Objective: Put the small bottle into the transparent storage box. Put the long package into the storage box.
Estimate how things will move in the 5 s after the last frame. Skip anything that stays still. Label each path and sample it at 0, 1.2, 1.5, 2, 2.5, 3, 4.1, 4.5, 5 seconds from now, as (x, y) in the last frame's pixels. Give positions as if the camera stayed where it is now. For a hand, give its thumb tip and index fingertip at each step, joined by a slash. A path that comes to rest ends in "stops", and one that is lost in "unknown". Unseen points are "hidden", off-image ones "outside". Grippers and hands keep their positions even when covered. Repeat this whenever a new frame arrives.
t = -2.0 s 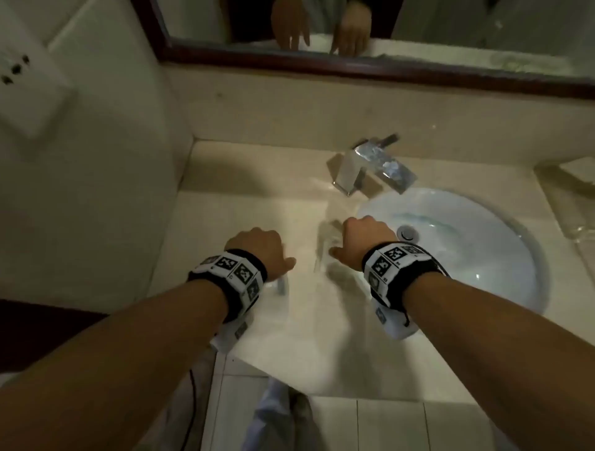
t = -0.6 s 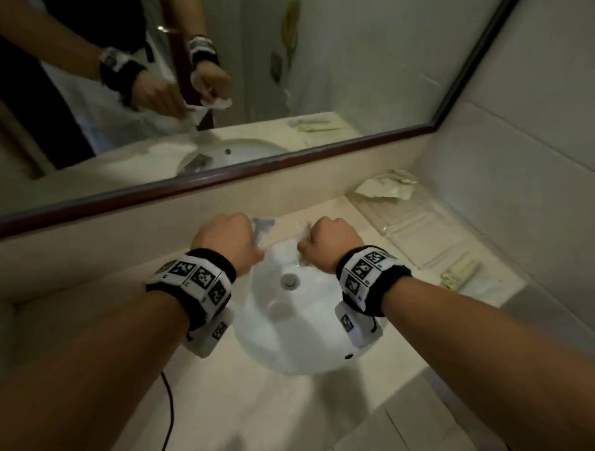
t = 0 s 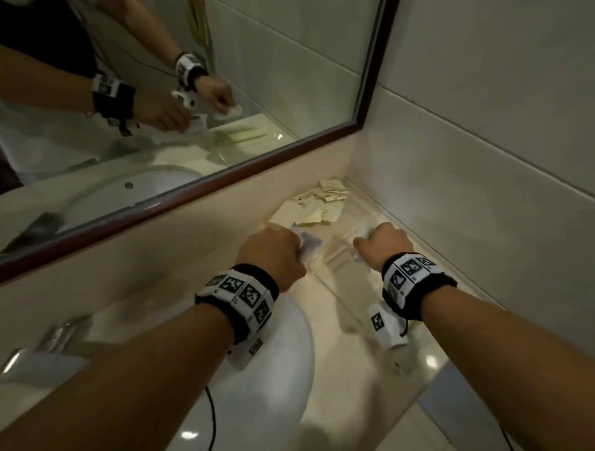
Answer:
clear plastic packet with blue item: (307, 243) (354, 242) (355, 243) (352, 250) stops
long yellow package: (400, 313) (400, 313) (400, 313) (400, 313) (424, 285) (420, 280) (395, 235) (413, 244) (413, 244)
long white package: hidden hidden (414, 330) (414, 330) (441, 298) (436, 283) (394, 256) (414, 259) (414, 259)
long yellow package: hidden hidden hidden hidden hidden hidden (389, 328) (421, 297) (424, 295)
long white package: (424, 330) (424, 330) (424, 330) hidden hidden hidden hidden hidden (438, 323)
left hand: (301, 262)/(292, 261) (338, 274)/(344, 259) (342, 267)/(347, 255) (394, 256)/(383, 258) (408, 307)/(395, 306) (408, 286)/(401, 291) (374, 263)/(367, 261) (421, 293)/(407, 290) (414, 311)/(401, 302)
right hand: (357, 240)/(373, 247) (360, 232)/(363, 247) (367, 231)/(369, 241) (404, 222)/(409, 233) (414, 311)/(432, 323) (423, 297)/(432, 313) (384, 256)/(401, 275) (432, 288)/(442, 311) (428, 320)/(437, 333)

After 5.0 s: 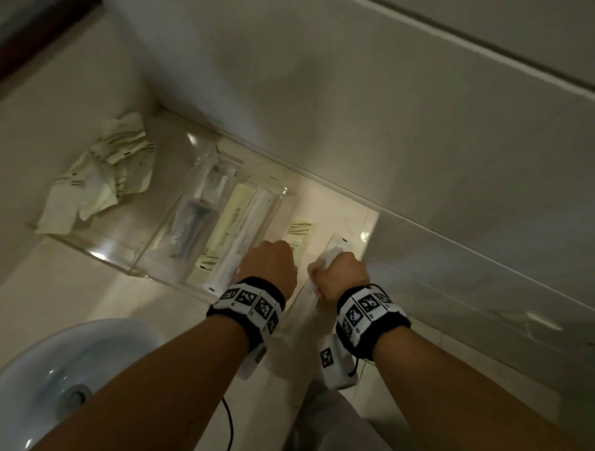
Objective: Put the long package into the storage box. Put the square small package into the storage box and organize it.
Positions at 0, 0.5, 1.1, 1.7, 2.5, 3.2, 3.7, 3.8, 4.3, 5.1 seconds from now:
long yellow package: (296, 244) (270, 212) (226, 221) (191, 237) stops
long white package: (321, 270) (293, 252) (244, 239) (245, 232) (236, 244) stops
small flat yellow packet: hidden hidden hidden hidden (303, 244) (258, 190) (239, 197) (239, 196) (233, 204) (233, 204)
square cream sachet: (124, 129) (124, 129) (124, 129) (124, 129) (124, 129) (124, 129) (124, 129) (124, 129) (124, 129) (112, 127)
left hand: (294, 263)/(278, 257) (264, 229)/(254, 239) (214, 220)/(211, 216) (237, 218)/(227, 214) (302, 277)/(285, 269) (269, 220)/(237, 215) (241, 220)/(213, 219) (241, 215)/(214, 218) (163, 179)/(144, 179) (65, 213)/(64, 214)
right hand: (314, 263)/(329, 271) (291, 232)/(301, 249) (248, 216)/(260, 218) (249, 199)/(268, 219) (339, 226)/(340, 244) (329, 214)/(331, 232) (316, 214)/(319, 227) (314, 212)/(319, 222) (216, 164)/(226, 176) (113, 137)/(131, 136)

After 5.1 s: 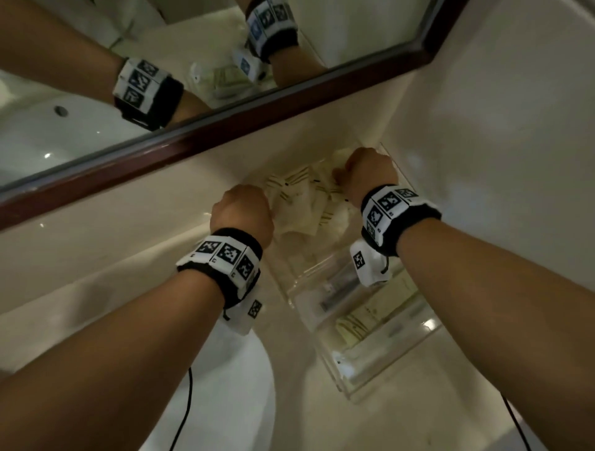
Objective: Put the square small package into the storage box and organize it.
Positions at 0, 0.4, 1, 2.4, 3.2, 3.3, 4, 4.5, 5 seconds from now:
square cream sachet: hidden hidden (359, 290) (335, 295) (335, 295) (335, 295) hidden hidden hidden
square cream sachet: (342, 160) (348, 171) (381, 276) hidden hidden hidden hidden hidden hidden
square cream sachet: (294, 206) (294, 206) (294, 206) (306, 188) (322, 206) (343, 211) (345, 281) hidden hidden
square cream sachet: hidden hidden (344, 186) (334, 179) (363, 178) (384, 194) (394, 266) hidden hidden
square cream sachet: hidden hidden hidden hidden hidden hidden (345, 217) (345, 217) (325, 197)
left hand: (264, 213)/(260, 211) (266, 207)/(261, 209) (348, 289)/(342, 293) (321, 191)/(308, 185) (316, 208)/(324, 211) (336, 221)/(343, 225) (354, 322)/(360, 321) (364, 282)/(357, 272) (303, 220)/(310, 203)
right hand: (338, 170)/(350, 174) (355, 159)/(363, 163) (399, 256)/(401, 270) (343, 173)/(360, 174) (365, 179)/(364, 185) (389, 196)/(385, 202) (384, 287)/(394, 289) (376, 254)/(392, 257) (320, 215)/(326, 194)

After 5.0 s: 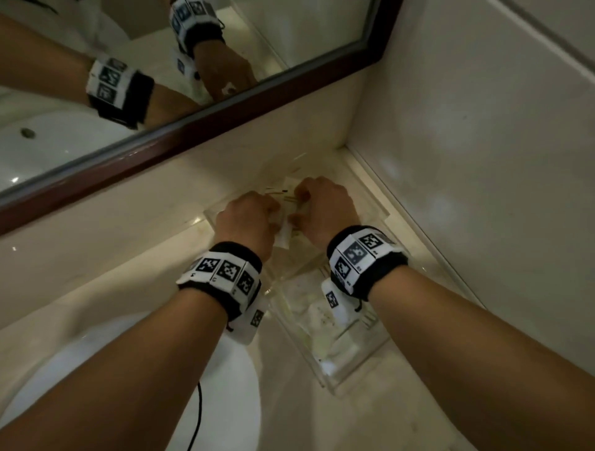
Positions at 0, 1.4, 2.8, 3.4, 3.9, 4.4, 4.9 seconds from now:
square cream sachet: (279, 219) (340, 295) (334, 351) (334, 351) (334, 351) (334, 351) hidden
square cream sachet: (294, 197) (382, 253) (355, 305) stops
square cream sachet: hidden (300, 224) (300, 224) (302, 211) (309, 233) (336, 294) (335, 278)
square cream sachet: hidden (321, 212) (321, 212) (317, 199) (334, 216) (364, 281) (356, 283)
left hand: (274, 221)/(280, 204) (322, 270)/(338, 271) (345, 274)/(337, 265) (297, 212)/(298, 207) (303, 227)/(302, 229) (324, 299)/(324, 299) (338, 310)/(340, 284)
right hand: (289, 215)/(295, 194) (402, 273)/(409, 240) (362, 263)/(385, 250) (312, 223)/(323, 209) (345, 224)/(346, 221) (377, 292)/(382, 283) (352, 288)/(358, 260)

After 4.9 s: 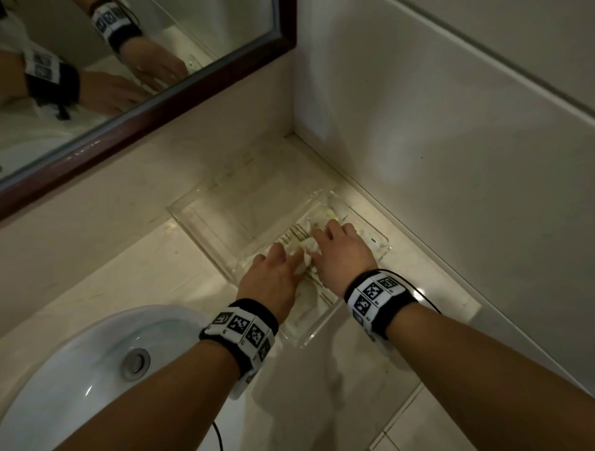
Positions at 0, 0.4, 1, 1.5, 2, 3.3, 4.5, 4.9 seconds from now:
square cream sachet: (326, 276) (326, 276) (326, 276) (326, 276) (326, 276) hidden (330, 268) (346, 256)
square cream sachet: (292, 245) (291, 247) (274, 264) (268, 265) (276, 262) stops
square cream sachet: (313, 247) (323, 249) hidden hidden (335, 243) (339, 238) (356, 255) (356, 255)
left hand: (300, 274)/(300, 252) (306, 276)/(297, 249) (330, 292)/(299, 256) (336, 284)/(294, 252) (344, 311)/(317, 286) (339, 297)/(308, 269) (337, 308)/(309, 281) (341, 320)/(316, 295)
right hand: (312, 254)/(314, 229) (324, 245)/(331, 225) (308, 268)/(295, 235) (309, 271)/(286, 241) (360, 291)/(340, 265) (333, 292)/(317, 250) (347, 283)/(335, 260) (364, 293)/(354, 282)

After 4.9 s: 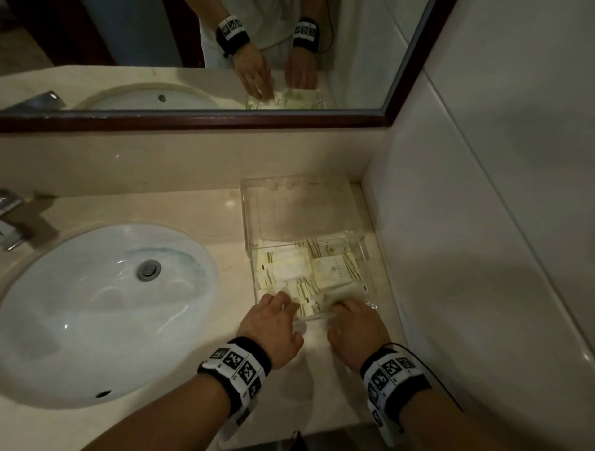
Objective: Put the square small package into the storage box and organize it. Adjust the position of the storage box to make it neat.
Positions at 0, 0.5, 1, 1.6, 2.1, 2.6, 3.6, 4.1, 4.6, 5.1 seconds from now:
left hand: (301, 329)/(296, 301) (304, 293)/(297, 260) (301, 281)/(292, 252) (305, 281)/(291, 250) (306, 303)/(301, 277) (304, 324)/(299, 294) (259, 316)/(254, 332) (260, 313)/(253, 327) (260, 315)/(253, 329) (262, 313)/(259, 331)
right hand: (331, 323)/(330, 314) (319, 300)/(323, 287) (310, 267)/(314, 243) (312, 267)/(322, 246) (326, 298)/(325, 279) (322, 314)/(324, 301) (372, 303)/(378, 313) (372, 303)/(379, 312) (372, 300)/(377, 310) (369, 302)/(369, 304)

